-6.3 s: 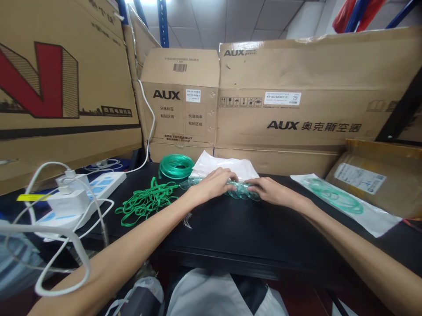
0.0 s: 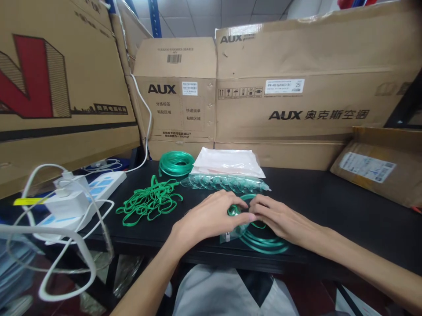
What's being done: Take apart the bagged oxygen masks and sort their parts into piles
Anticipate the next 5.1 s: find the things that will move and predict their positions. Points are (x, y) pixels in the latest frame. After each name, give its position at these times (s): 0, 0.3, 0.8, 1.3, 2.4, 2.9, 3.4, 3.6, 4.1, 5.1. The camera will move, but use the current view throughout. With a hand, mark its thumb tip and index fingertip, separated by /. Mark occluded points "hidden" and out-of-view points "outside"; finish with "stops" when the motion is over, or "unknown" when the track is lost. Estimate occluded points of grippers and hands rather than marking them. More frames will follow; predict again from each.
coiled green oxygen tube: (262, 226) (263, 225) (262, 226) (263, 226) (266, 220) (287, 219) (287, 172) (287, 175) (278, 175) (248, 174)
clear green oxygen mask: (233, 224) (241, 214) (242, 214) (241, 216) (235, 209) (236, 215) (239, 218) (243, 220) (244, 228) (244, 228)
green elastic strap: (244, 217) (247, 223) (248, 223) (249, 223) (250, 221) (257, 226) (260, 204) (265, 208) (267, 229) (267, 229)
metal nose clip: (228, 236) hidden hidden hidden hidden hidden hidden hidden hidden (218, 217)
left hand: (257, 218)/(250, 212) (257, 222)/(250, 218) (257, 223)/(247, 223) (254, 222)/(246, 224) (247, 213)/(244, 211) (248, 214)/(245, 215) (250, 217)/(248, 216) (254, 219)/(252, 220) (264, 209)/(262, 213) (228, 169)/(231, 165)
right hand: (256, 216)/(254, 222) (256, 221)/(256, 222) (256, 219)/(259, 226) (255, 220)/(250, 224) (282, 233)/(267, 214) (322, 233)/(313, 234) (310, 155)/(307, 163) (297, 159)/(301, 165) (298, 164)/(290, 162) unknown

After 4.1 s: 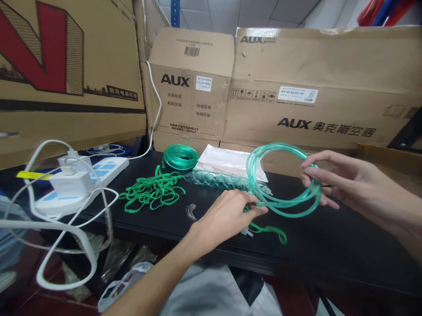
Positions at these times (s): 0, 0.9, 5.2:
coiled green oxygen tube: (284, 180) (255, 177) (183, 151)
clear green oxygen mask: (246, 227) (246, 227) (241, 212)
green elastic strap: (269, 231) (269, 231) (259, 226)
left hand: (268, 211)/(265, 215) (238, 168)/(240, 164) (243, 216)/(228, 216)

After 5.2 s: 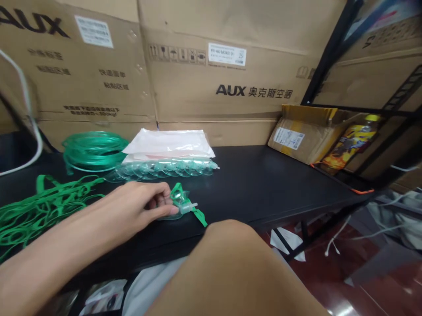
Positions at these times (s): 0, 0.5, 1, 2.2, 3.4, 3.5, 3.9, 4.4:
clear green oxygen mask: (175, 205) (173, 212) (158, 189) (209, 162) (261, 131) (242, 141) (195, 173) (183, 171)
green elastic strap: (196, 213) (193, 221) (149, 179) (185, 201) (70, 169) (50, 191) hidden hidden
metal nose clip: hidden hidden (148, 206) hidden hidden hidden (183, 170) (180, 168)
left hand: (179, 208)/(162, 214) (176, 214)/(159, 224) (166, 183)/(162, 200) (178, 185)/(183, 193) (35, 140)/(51, 151) (24, 159)/(32, 172) (128, 164)/(136, 173) (175, 162)/(190, 173)

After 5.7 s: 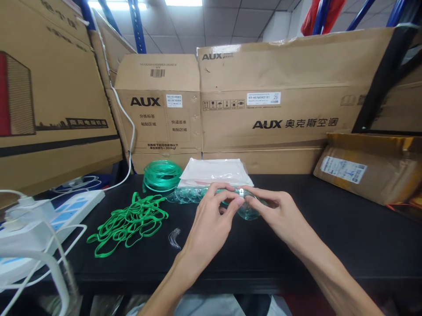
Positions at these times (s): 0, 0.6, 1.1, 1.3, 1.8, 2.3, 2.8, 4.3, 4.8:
clear green oxygen mask: (246, 203) (246, 210) (243, 210) (237, 221) (236, 223) (236, 223) (236, 223) (256, 194) (253, 195)
metal nose clip: (241, 192) (239, 205) (231, 211) (220, 204) (176, 240) (183, 241) (177, 242) hidden hidden
left hand: (241, 199)/(245, 203) (245, 212)/(248, 202) (237, 218)/(235, 205) (228, 212)/(225, 205) (195, 243)/(186, 242) (186, 246)/(189, 242) (176, 242)/(178, 246) (236, 211)/(241, 195) (233, 210)/(239, 193)
right hand: (244, 197)/(236, 186) (241, 200)/(233, 198) (240, 210)/(237, 205) (241, 227)/(235, 216) (242, 229)/(236, 219) (243, 228)/(236, 219) (243, 228)/(236, 220) (257, 194)/(246, 185) (253, 199)/(244, 188)

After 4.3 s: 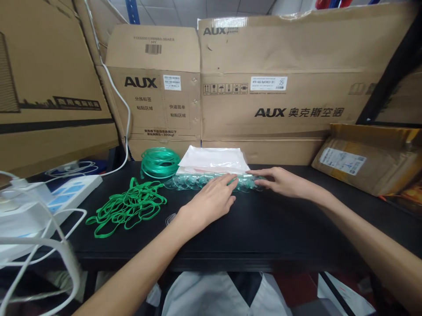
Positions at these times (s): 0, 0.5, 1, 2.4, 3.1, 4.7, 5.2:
clear green oxygen mask: (171, 183) (171, 183) (171, 183) (142, 166) (223, 212) (225, 202) (225, 211)
left hand: (234, 197)/(239, 182) (231, 197)/(237, 181) (271, 238)/(269, 232) (140, 171)/(147, 159) (245, 289)/(234, 299) unknown
right hand: (255, 182)/(245, 173) (251, 186)/(242, 176) (247, 185)/(238, 175) (244, 185)/(236, 174) (227, 214)/(219, 203) (233, 210)/(224, 195) (232, 204)/(225, 194)

